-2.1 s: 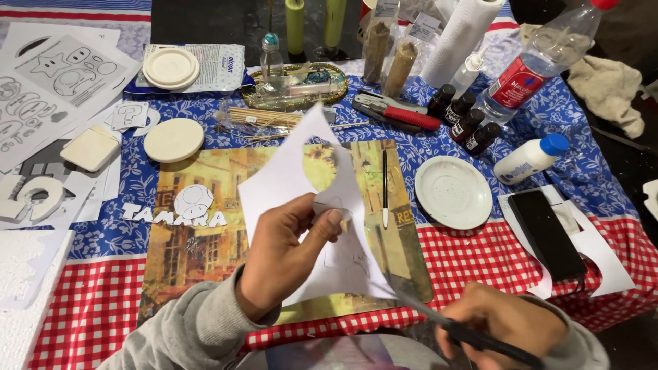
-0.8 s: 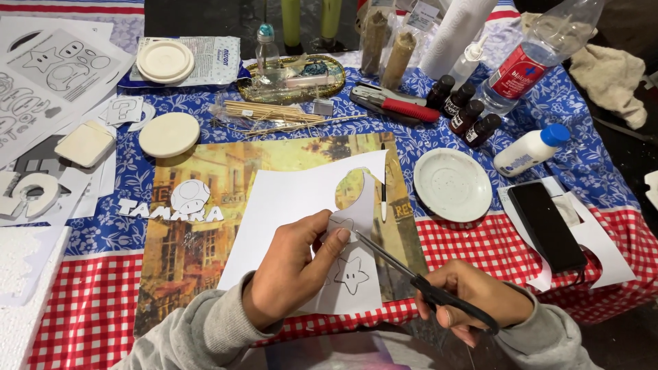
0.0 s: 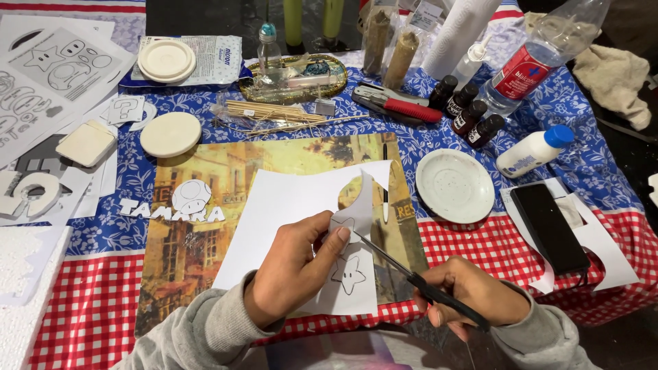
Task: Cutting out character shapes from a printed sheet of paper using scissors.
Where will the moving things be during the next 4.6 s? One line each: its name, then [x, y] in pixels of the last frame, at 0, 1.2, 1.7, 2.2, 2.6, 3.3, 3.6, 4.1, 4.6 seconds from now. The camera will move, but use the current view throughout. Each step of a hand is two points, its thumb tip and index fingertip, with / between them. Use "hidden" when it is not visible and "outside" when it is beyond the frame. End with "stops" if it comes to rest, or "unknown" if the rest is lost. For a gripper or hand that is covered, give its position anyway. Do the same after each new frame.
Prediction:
black-handled scissors: [416, 280] [390, 292] [389, 296] [390, 316] [393, 284] [385, 283] [383, 280] stops
white paper sheet with star drawings: [303, 221] [299, 210] [304, 211] [308, 205] [311, 199] [306, 198] stops
left hand: [346, 232]/[340, 245] [348, 234]/[359, 241] [339, 220]/[342, 222] [331, 209]/[333, 204] [338, 219]/[341, 215] [335, 219]/[336, 219] [337, 221]/[338, 218] stops
right hand: [431, 314]/[426, 313] [401, 329]/[391, 339] [398, 333]/[389, 331] [404, 349]/[406, 332] [400, 311]/[390, 323] [393, 313]/[378, 311] [391, 307]/[375, 309] [387, 313]/[375, 311] [385, 311]/[375, 309]

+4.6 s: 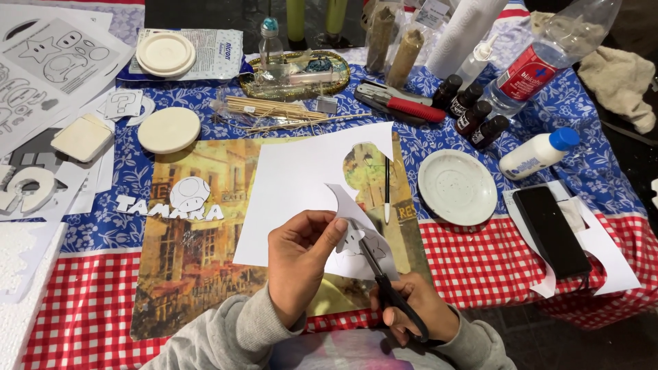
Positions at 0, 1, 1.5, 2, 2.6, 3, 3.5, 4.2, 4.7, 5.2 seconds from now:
black-handled scissors: [382, 281] [383, 282] [412, 299] [400, 292] [394, 286] [394, 286] [393, 286] [393, 284] [394, 287] [396, 288]
white paper sheet with star drawings: [307, 201] [304, 202] [300, 218] [299, 215] [298, 218] stops
left hand: [342, 224]/[343, 219] [338, 221]/[340, 223] [334, 230]/[338, 227] [336, 229]/[340, 227] [346, 234]/[347, 232] [345, 234]/[346, 231] [345, 234]/[347, 233] [347, 234]/[348, 233] [348, 237]/[350, 240] [348, 241]/[350, 246]
right hand: [387, 314]/[376, 311] [390, 319]/[380, 313] [435, 343]/[410, 336] [416, 324]/[398, 330] [404, 324]/[392, 321] [406, 322]/[393, 323] [403, 323]/[390, 322] [402, 318]/[393, 321] [403, 325]/[393, 321] [405, 326]/[397, 321]

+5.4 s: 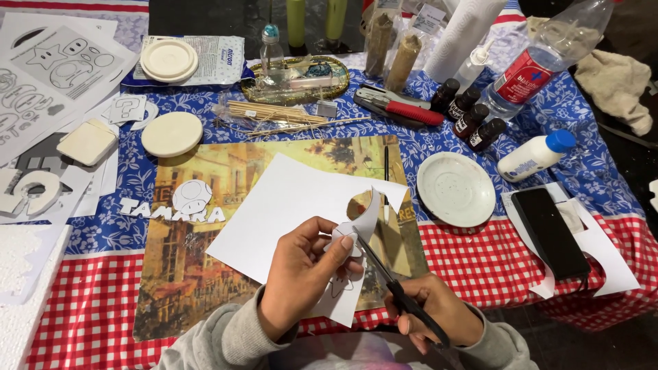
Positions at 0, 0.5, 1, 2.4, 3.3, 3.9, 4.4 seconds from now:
black-handled scissors: [395, 287] [398, 287] [402, 287] [425, 269] [426, 267] [398, 291] [386, 296]
left hand: [349, 241]/[350, 240] [345, 243]/[346, 241] [342, 246]/[345, 244] [345, 255]/[344, 261] [346, 247]/[350, 259] [344, 245]/[352, 256] [345, 244]/[347, 261]
right hand: [402, 323]/[397, 321] [412, 323]/[400, 321] [411, 323]/[409, 316] [445, 311]/[452, 295] [448, 301]/[452, 292] [415, 328]/[410, 328] [398, 329]/[391, 336]

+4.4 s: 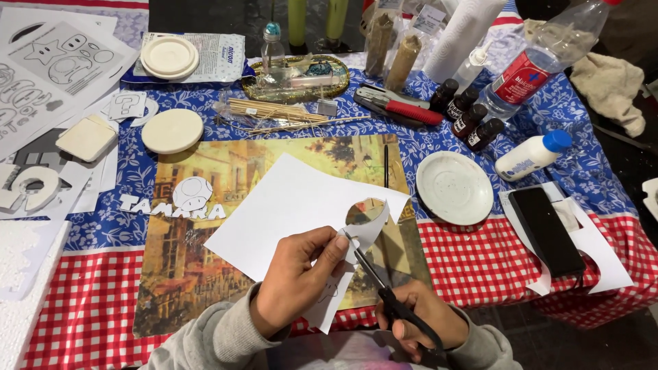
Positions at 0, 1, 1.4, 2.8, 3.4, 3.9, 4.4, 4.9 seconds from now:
black-handled scissors: [386, 293] [379, 292] [378, 292] [396, 275] [382, 268] [379, 268] [379, 267] [393, 243]
small paper star cutout: [349, 248] [350, 250] [351, 252] hidden hidden hidden hidden [322, 243]
left hand: [345, 241]/[347, 258] [346, 243]/[346, 262] [347, 245]/[346, 265] [343, 252]/[336, 277] [343, 252]/[342, 272] [343, 248]/[338, 271] [342, 247]/[338, 270] [334, 247]/[329, 264]
right hand: [398, 325]/[390, 332] [389, 327]/[380, 329] [385, 328]/[382, 329] [413, 308]/[395, 294] [396, 310]/[383, 286] [391, 306]/[378, 289] [391, 306]/[378, 293] [389, 272]/[388, 264]

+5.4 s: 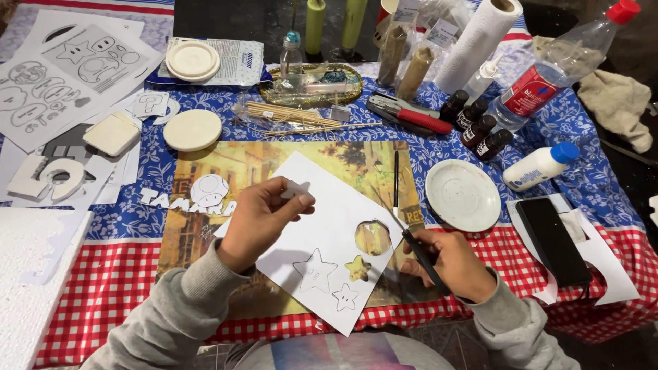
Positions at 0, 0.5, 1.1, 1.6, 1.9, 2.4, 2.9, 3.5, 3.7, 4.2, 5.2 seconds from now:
black-handled scissors: [409, 238] [409, 234] [403, 238] [413, 234] [412, 233] [427, 225] [449, 212] [442, 183] [433, 214] [359, 262] [351, 259]
white paper sheet with star drawings: [314, 238] [314, 238] [314, 238] [314, 238] [315, 231] [321, 170] [313, 169] [299, 157] [285, 169] [251, 169] [222, 179]
small paper star cutout: [297, 190] [272, 177] [248, 173] [230, 171] [230, 171] hidden hidden hidden hidden hidden hidden
left hand: [306, 200]/[307, 198] [268, 183]/[269, 178] [232, 162]/[238, 158] [311, 244]/[266, 205] [301, 227]/[258, 177] [269, 152]/[271, 137] [236, 200]/[236, 188] [301, 232]/[300, 231] [288, 224]/[283, 211] [278, 223]/[330, 224] [276, 305]/[309, 287]
right hand: [400, 267]/[406, 256] [399, 260]/[404, 251] [394, 265]/[398, 253] [403, 260]/[407, 251] [404, 261]/[407, 253] [412, 251]/[411, 238] [392, 230]/[414, 208] [396, 202]/[411, 185] [405, 237]/[408, 219] [343, 302]/[336, 284] [347, 293]/[330, 277]

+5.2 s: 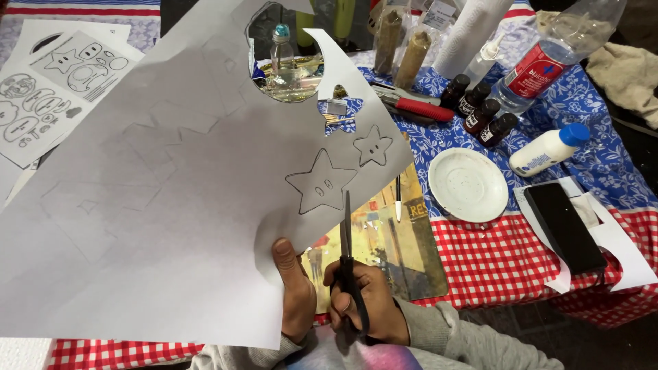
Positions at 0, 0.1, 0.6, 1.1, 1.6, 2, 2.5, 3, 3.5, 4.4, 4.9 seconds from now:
black-handled scissors: [347, 264] [346, 263] [345, 265] [346, 265] [346, 264] [347, 264] [347, 264] [347, 264] [347, 262] [471, 173] [452, 151]
white paper sheet with star drawings: [206, 190] [207, 189] [205, 191] [204, 191] [203, 191] [204, 190] [205, 191] [205, 187] [204, 185] [295, 228] [319, 207]
left hand: [276, 312]/[309, 290] [254, 325]/[285, 305] [262, 345]/[288, 321] [282, 335]/[309, 302] [280, 242]/[304, 219] [280, 241]/[303, 219] [280, 243]/[313, 228] [278, 244]/[331, 239] [276, 242]/[312, 224] [164, 327]/[199, 260] [268, 253]/[263, 213]
right hand: [342, 302]/[327, 282] [341, 302]/[326, 282] [339, 301]/[325, 282] [339, 302]/[328, 283] [339, 300]/[329, 284] [338, 298]/[330, 287] [337, 296]/[331, 288] [340, 300]/[331, 289] [334, 294]/[332, 289] [402, 192]/[430, 163] [378, 183]/[397, 158]

